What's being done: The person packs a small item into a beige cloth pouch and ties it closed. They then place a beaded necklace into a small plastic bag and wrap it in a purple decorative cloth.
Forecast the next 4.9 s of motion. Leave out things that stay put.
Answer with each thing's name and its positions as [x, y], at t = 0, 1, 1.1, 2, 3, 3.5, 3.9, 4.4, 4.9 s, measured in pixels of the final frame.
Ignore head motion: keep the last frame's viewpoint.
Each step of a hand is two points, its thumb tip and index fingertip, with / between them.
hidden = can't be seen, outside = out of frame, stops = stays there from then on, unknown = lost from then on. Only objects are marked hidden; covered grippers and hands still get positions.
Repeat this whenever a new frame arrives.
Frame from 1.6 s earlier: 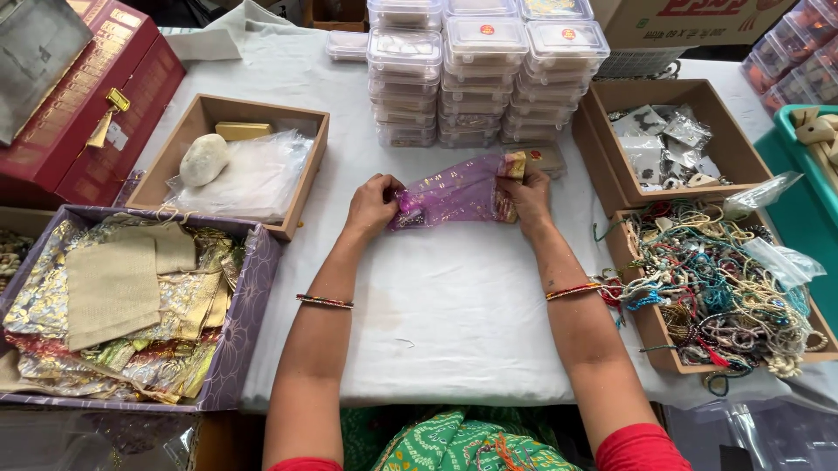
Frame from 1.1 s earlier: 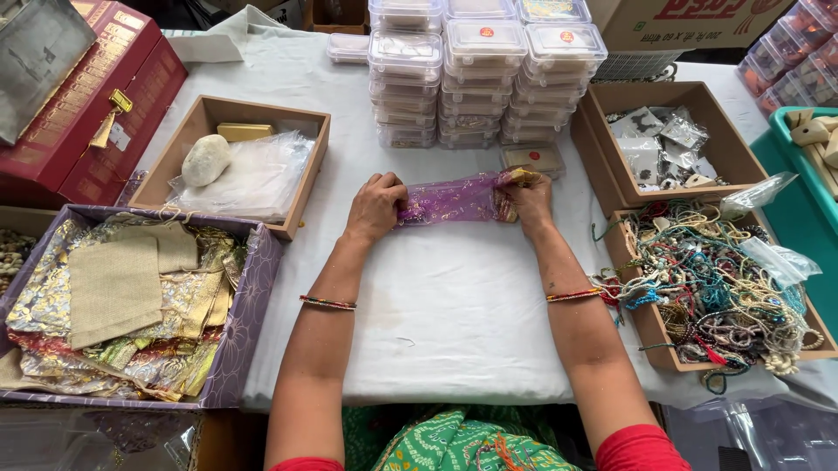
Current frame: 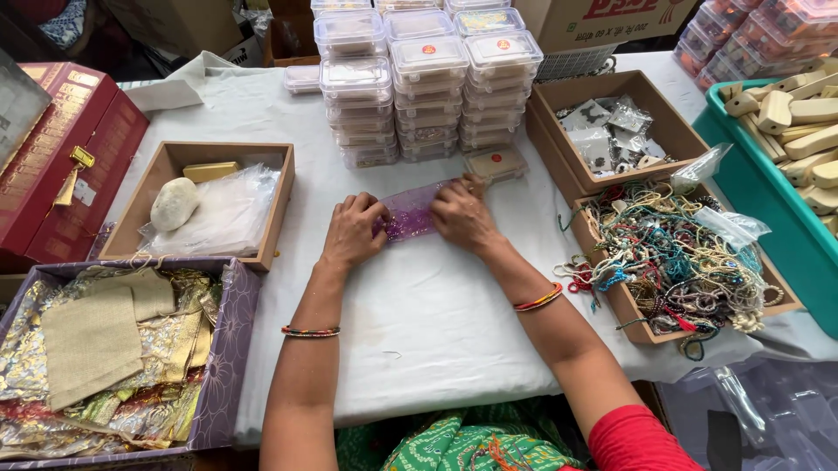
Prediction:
purple sheer pouch with gold trim: [414, 213] [413, 202] [405, 216] [405, 258] [411, 250] [419, 244] [411, 230] [425, 209] [426, 203]
left hand: [381, 232]/[383, 217] [385, 216]/[388, 211] [381, 217]/[386, 213] [379, 226]/[389, 215] [400, 232]/[398, 220] [402, 226]/[409, 215] [389, 207]/[391, 204] [426, 233]/[423, 200] [414, 224]/[402, 188]
right hand: [425, 216]/[428, 213] [450, 203]/[441, 201] [424, 244]/[419, 240] [419, 240]/[399, 212] [405, 241]/[402, 214] [413, 222]/[410, 208] [416, 212]/[414, 198] [427, 197]/[422, 188] [436, 189]/[425, 187]

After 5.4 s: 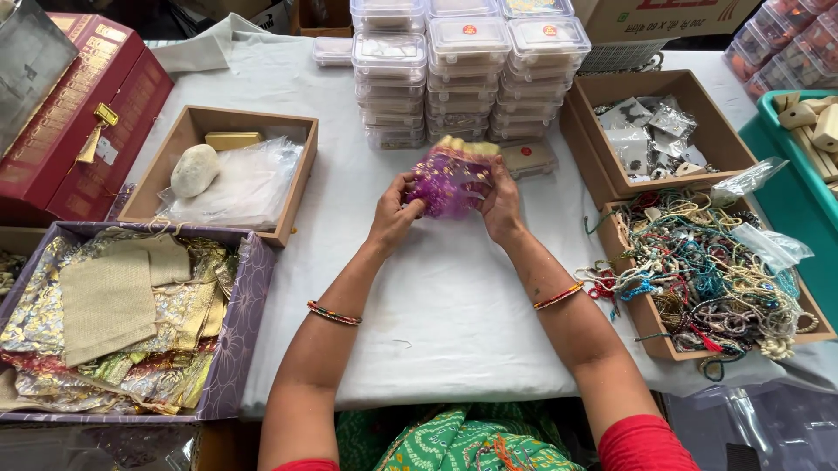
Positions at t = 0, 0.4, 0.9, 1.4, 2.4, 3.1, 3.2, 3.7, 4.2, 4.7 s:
purple sheer pouch with gold trim: [452, 179] [445, 179] [460, 174] [452, 173] [442, 172] [435, 190] [435, 192] [430, 206] [439, 198] [441, 197]
left hand: [423, 202]/[425, 178] [431, 203]/[430, 181] [407, 200]/[396, 176] [415, 186]/[395, 153] [406, 190]/[399, 160] [398, 181]/[401, 167] [397, 182]/[403, 169] [395, 192]/[404, 181] [392, 176]/[391, 162] [406, 185]/[386, 162]
right hand: [498, 159]/[477, 157] [449, 192]/[466, 143] [533, 161]/[552, 145] [476, 167]/[502, 145] [507, 157]/[500, 150] [497, 163]/[500, 152] [486, 164]/[490, 149] [455, 203]/[471, 188] [482, 177]/[507, 135] [492, 176]/[523, 124]

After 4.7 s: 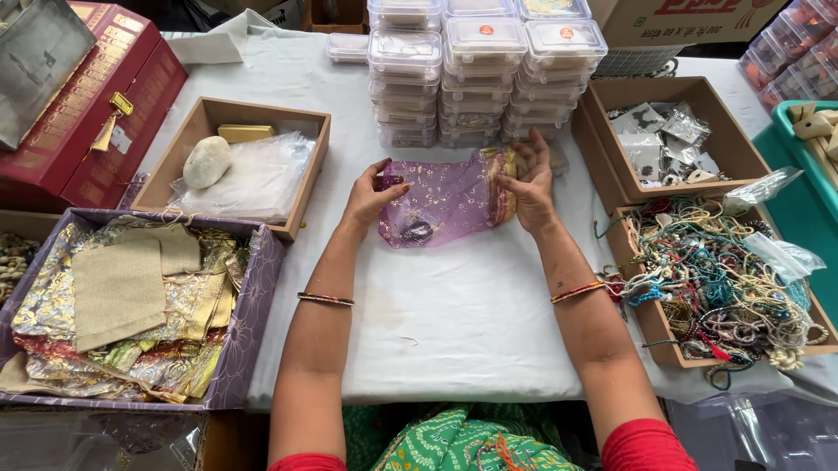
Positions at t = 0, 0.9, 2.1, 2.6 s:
purple sheer pouch with gold trim: [445, 199] [446, 210] [446, 207] [459, 184]
left hand: [410, 186]/[391, 162] [406, 216]/[415, 196] [418, 228]/[433, 188] [422, 224]/[433, 194]
right hand: [497, 179]/[529, 128] [492, 199]/[498, 150] [448, 170]/[442, 122] [491, 148]/[496, 106]

